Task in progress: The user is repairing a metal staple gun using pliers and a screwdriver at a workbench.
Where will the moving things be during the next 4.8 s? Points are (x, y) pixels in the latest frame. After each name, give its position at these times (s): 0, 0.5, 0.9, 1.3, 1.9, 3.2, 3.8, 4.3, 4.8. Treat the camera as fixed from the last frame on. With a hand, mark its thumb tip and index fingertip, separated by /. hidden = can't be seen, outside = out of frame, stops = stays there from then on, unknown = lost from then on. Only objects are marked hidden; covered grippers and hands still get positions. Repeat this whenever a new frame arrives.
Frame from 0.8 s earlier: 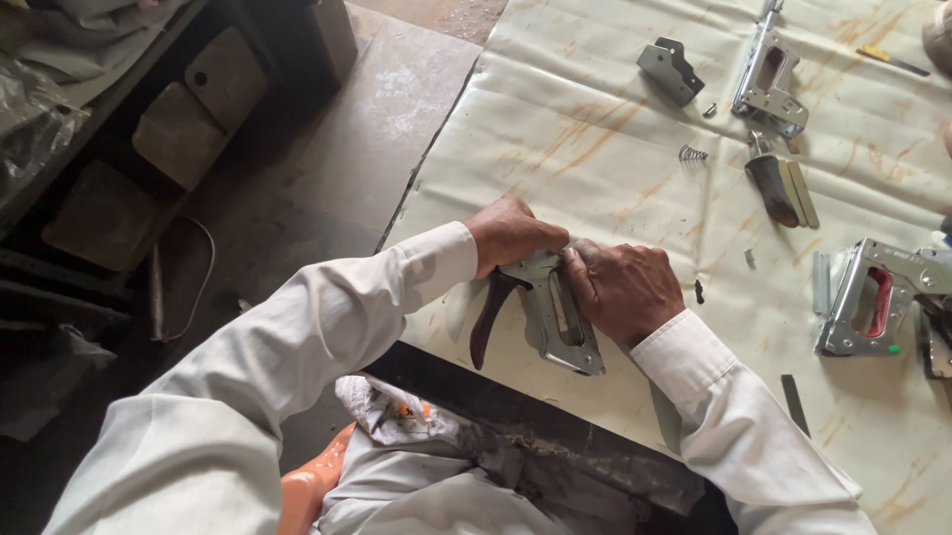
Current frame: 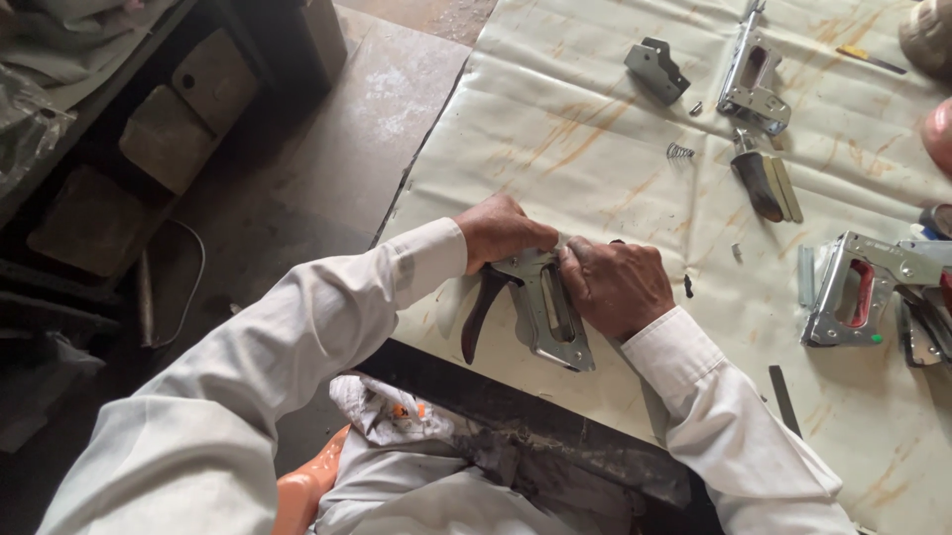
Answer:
silver staple gun with black lever: (537, 302) (536, 296) (540, 297) (531, 303) (520, 300) (539, 330) (578, 357) (607, 348) (596, 330)
dark-handled locking pliers: hidden (639, 339) (658, 340) (679, 316) (692, 365) (616, 346) (661, 388) (691, 391) (672, 390)
left hand: (552, 244)/(537, 255) (552, 243)/(537, 257) (544, 246)/(542, 258) (525, 260)/(528, 255) (506, 255)/(512, 249) (528, 293)/(538, 274) (593, 306)/(595, 306) (620, 276)/(636, 261) (570, 456)/(555, 469)
right hand: (563, 253)/(569, 253) (611, 239)/(614, 242) (676, 375)/(691, 335) (680, 342)/(681, 336) (678, 378)/(666, 375) (609, 399)/(618, 351) (659, 440)/(656, 395) (679, 430)/(692, 430) (654, 406)/(656, 421)

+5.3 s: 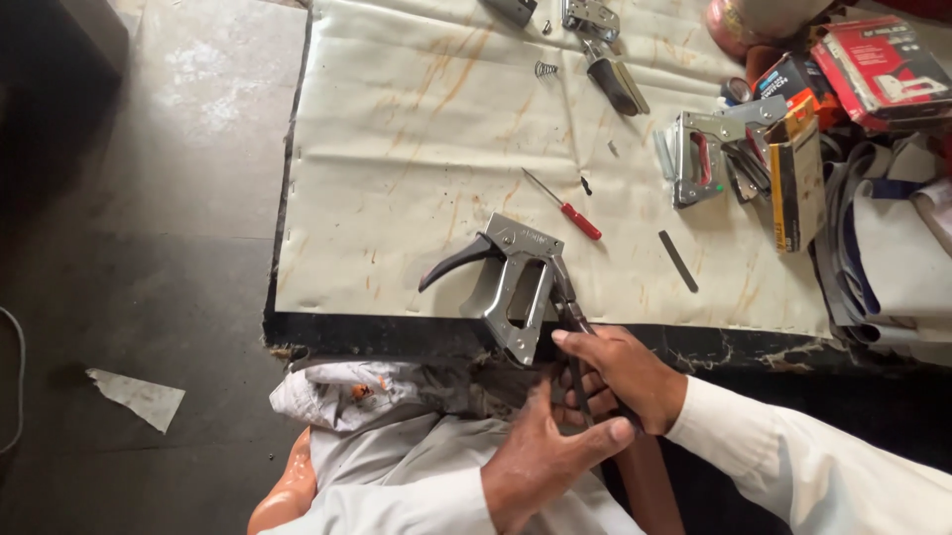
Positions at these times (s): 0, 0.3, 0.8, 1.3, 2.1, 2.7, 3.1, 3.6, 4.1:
silver staple gun with black lever: (512, 281) (500, 290) (498, 305) (491, 304) (527, 257) (529, 246) (503, 243) (488, 247) (492, 246)
dark-handled locking pliers: (577, 331) (559, 355) (552, 373) (540, 381) (536, 338) (530, 333) (506, 331) (491, 334) (489, 336)
small red-handled screwdriver: (565, 207) (565, 207) (565, 207) (552, 223) (601, 269) (608, 250) (577, 237) stops
left hand: (622, 427)/(567, 373) (620, 437)/(588, 385) (615, 468)/(602, 439) (572, 445)/(549, 440) (541, 390)/(525, 409) (541, 379)/(499, 402) (520, 374)/(487, 405) (510, 375)/(469, 412) (502, 376)/(460, 412)
right hand: (559, 335)/(557, 363) (554, 335)/(552, 359) (543, 345)/(557, 366) (565, 251)/(575, 234) (621, 274)/(609, 257) (612, 255)/(592, 243) (587, 233)/(569, 243) (578, 244)/(570, 250) (586, 243)/(575, 233)

